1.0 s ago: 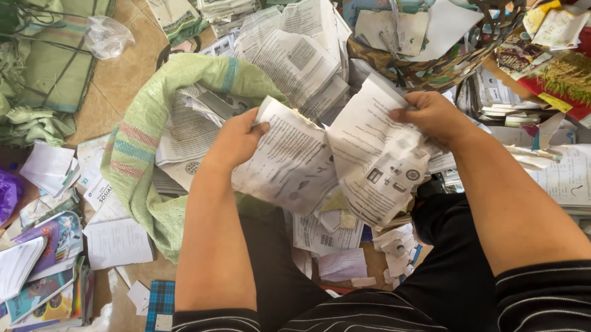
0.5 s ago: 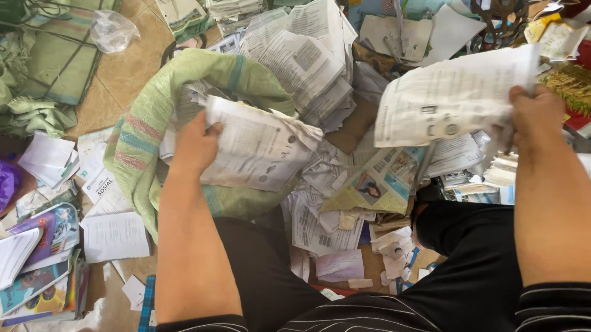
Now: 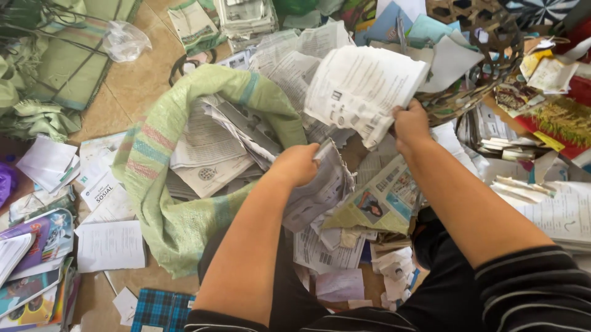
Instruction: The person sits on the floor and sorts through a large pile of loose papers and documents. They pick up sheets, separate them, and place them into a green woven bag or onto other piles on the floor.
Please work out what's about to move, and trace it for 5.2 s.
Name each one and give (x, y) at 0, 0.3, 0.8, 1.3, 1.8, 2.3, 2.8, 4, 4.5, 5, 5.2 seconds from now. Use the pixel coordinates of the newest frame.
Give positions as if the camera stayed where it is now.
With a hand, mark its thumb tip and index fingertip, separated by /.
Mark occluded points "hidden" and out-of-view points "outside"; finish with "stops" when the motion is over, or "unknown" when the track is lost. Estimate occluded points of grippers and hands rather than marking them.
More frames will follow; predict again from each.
torn printed pages with small pictures: (362, 92) (345, 53) (268, 53) stops
thick bundle of torn printed pages: (319, 184) (319, 177) (357, 120) (367, 138) (365, 134) (362, 133) (360, 128) (360, 134) (359, 153) stops
left hand: (317, 162)/(316, 148) (314, 147)/(312, 137) (361, 119)/(353, 113) (369, 114)/(359, 106) (368, 114)/(359, 99) (369, 116)/(357, 98) (357, 112)/(358, 102) (356, 118)/(363, 116) (361, 139)/(353, 126) (357, 141)/(358, 131) (355, 141)/(358, 133)
right hand: (394, 105)/(398, 98) (375, 70)/(385, 68) (347, 145)/(360, 117) (358, 136)/(367, 110) (360, 134)/(365, 104) (362, 133)/(363, 103) (376, 119)/(365, 102) (372, 126)/(365, 106) (362, 153)/(359, 128) (361, 152)/(360, 132) (359, 153)/(360, 134)

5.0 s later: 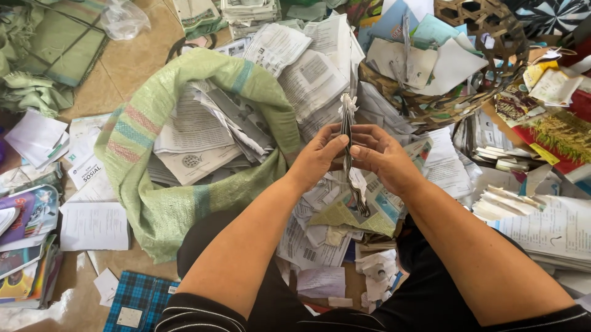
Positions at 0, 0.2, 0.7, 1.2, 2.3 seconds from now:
thick bundle of torn printed pages: (349, 149) (349, 152) (353, 157) (346, 164) (334, 157)
left hand: (348, 137)/(349, 127) (346, 137)/(349, 129) (345, 162)/(349, 151) (322, 157)/(330, 142) (312, 164)/(321, 140)
right hand: (351, 149)/(351, 128) (348, 149)/(351, 129) (359, 166)/(357, 148) (360, 164)/(362, 162) (349, 156)/(354, 147)

